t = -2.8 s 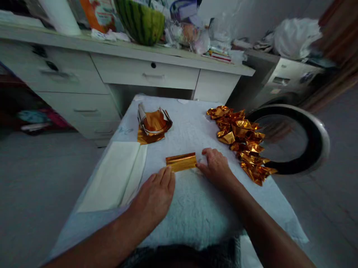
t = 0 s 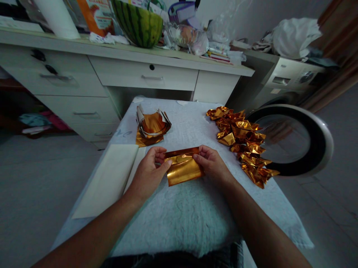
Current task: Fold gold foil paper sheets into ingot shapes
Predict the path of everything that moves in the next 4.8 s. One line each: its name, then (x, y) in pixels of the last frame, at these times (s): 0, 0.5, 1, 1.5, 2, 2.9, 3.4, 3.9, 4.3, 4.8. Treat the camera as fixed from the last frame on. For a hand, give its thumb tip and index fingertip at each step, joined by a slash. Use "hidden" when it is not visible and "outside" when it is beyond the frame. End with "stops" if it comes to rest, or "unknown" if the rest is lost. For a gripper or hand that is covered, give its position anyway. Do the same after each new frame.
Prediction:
gold foil paper sheet with white back: (183, 165) (183, 163) (177, 153) (178, 162) stops
left hand: (171, 159)/(167, 152) (182, 169)/(186, 159) (172, 155)/(173, 148) (170, 157)/(161, 147) (166, 168)/(168, 162) (179, 179)/(181, 172) (178, 178)/(179, 181) (173, 168)/(176, 164) (172, 169)/(175, 167) (171, 168)/(173, 160)
right hand: (192, 155)/(194, 156) (188, 158)/(189, 156) (190, 157)/(190, 162) (190, 155)/(195, 152) (188, 164)/(186, 164) (198, 172)/(186, 166) (192, 176)/(187, 176) (189, 164)/(188, 167) (188, 165)/(190, 159) (187, 165)/(190, 162)

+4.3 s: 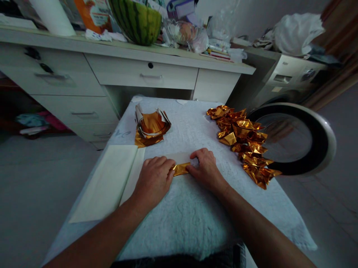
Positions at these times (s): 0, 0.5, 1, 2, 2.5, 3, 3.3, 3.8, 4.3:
gold foil paper sheet with white back: (181, 165) (179, 165) (179, 164) (177, 159) (177, 160) (176, 162) (176, 161) (175, 165) (176, 166)
left hand: (172, 170)/(175, 168) (171, 169)/(173, 161) (171, 168)/(172, 158) (171, 161)/(164, 147) (172, 164)/(169, 152) (172, 165)/(168, 155) (169, 162)/(162, 146) (174, 171)/(174, 160) (176, 171)/(173, 172)
right hand: (188, 166)/(190, 160) (188, 166)/(191, 162) (188, 166)/(190, 156) (190, 160)/(192, 157) (190, 160)/(194, 156) (190, 159)/(196, 154) (191, 157)/(196, 153) (187, 163)/(190, 153) (187, 166)/(187, 163)

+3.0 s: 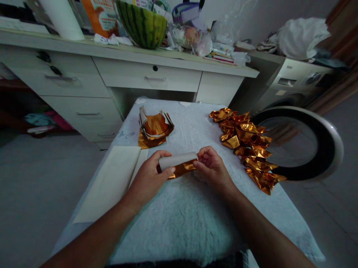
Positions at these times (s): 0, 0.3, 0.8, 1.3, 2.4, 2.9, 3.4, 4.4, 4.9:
gold foil paper sheet with white back: (179, 165) (179, 163) (178, 167) (179, 169) (179, 170) (179, 173) (181, 173) (185, 172) (184, 164)
left hand: (175, 167)/(171, 157) (172, 164)/(165, 147) (177, 173)/(177, 163) (179, 173)/(176, 174) (181, 177)/(180, 168) (176, 176)/(177, 156) (177, 173)/(182, 173) (184, 182)/(191, 179) (180, 176)/(186, 174)
right hand: (193, 162)/(199, 157) (195, 160)/(200, 156) (190, 166)/(193, 156) (190, 169)/(190, 165) (191, 167)/(192, 169) (189, 166)/(191, 159) (190, 167)/(190, 161) (192, 166)/(191, 161) (193, 162)/(194, 156)

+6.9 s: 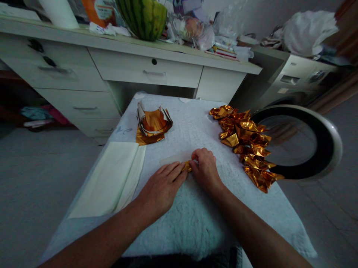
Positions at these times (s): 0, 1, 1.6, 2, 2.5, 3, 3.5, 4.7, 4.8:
left hand: (177, 179)/(188, 171) (158, 191)/(169, 182) (166, 188)/(176, 176) (171, 185)/(181, 176) (178, 187)/(186, 175) (182, 186)/(186, 174) (181, 185)/(186, 172) (167, 186)/(175, 180) (171, 183)/(175, 182)
right hand: (193, 161)/(192, 159) (189, 165)/(187, 167) (178, 171)/(186, 166) (186, 169)/(188, 156) (188, 168)/(191, 153) (195, 165)/(199, 150) (187, 168)/(184, 169) (195, 165)/(197, 156) (198, 163)/(199, 157)

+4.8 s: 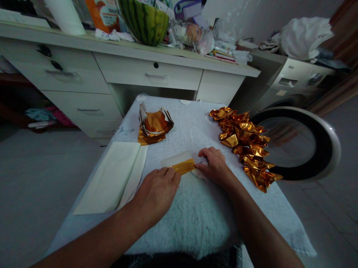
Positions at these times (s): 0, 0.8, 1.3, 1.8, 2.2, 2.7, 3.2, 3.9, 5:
gold foil paper sheet with white back: (179, 164) (182, 164) (183, 166) (187, 167) (186, 170) (182, 166) (183, 164) (177, 166) (181, 164)
left hand: (172, 183)/(175, 182) (173, 169)/(176, 171) (176, 162)/(180, 161) (180, 170)/(182, 166) (180, 170)/(181, 172) (170, 163)/(176, 163) (167, 163)/(177, 157) (172, 176)/(177, 168) (179, 170)/(180, 176)
right hand: (198, 164)/(199, 157) (191, 167)/(187, 163) (196, 162)/(194, 159) (193, 164)/(194, 164) (191, 167)/(191, 171) (193, 166)/(189, 168) (192, 162)/(189, 167) (187, 177)/(182, 178) (188, 172)/(188, 175)

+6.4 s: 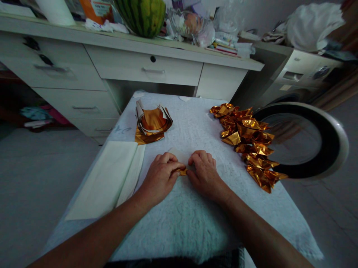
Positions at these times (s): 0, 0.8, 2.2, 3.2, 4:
gold foil paper sheet with white back: (182, 167) (181, 167) (176, 164) (182, 154) (184, 165)
left hand: (177, 170)/(186, 169) (177, 172)/(186, 168) (168, 160)/(168, 143) (178, 165)/(178, 160) (180, 172)/(184, 157)
right hand: (190, 170)/(188, 165) (190, 170)/(189, 152) (187, 173)/(188, 158) (202, 154)/(195, 157) (192, 157)/(195, 157)

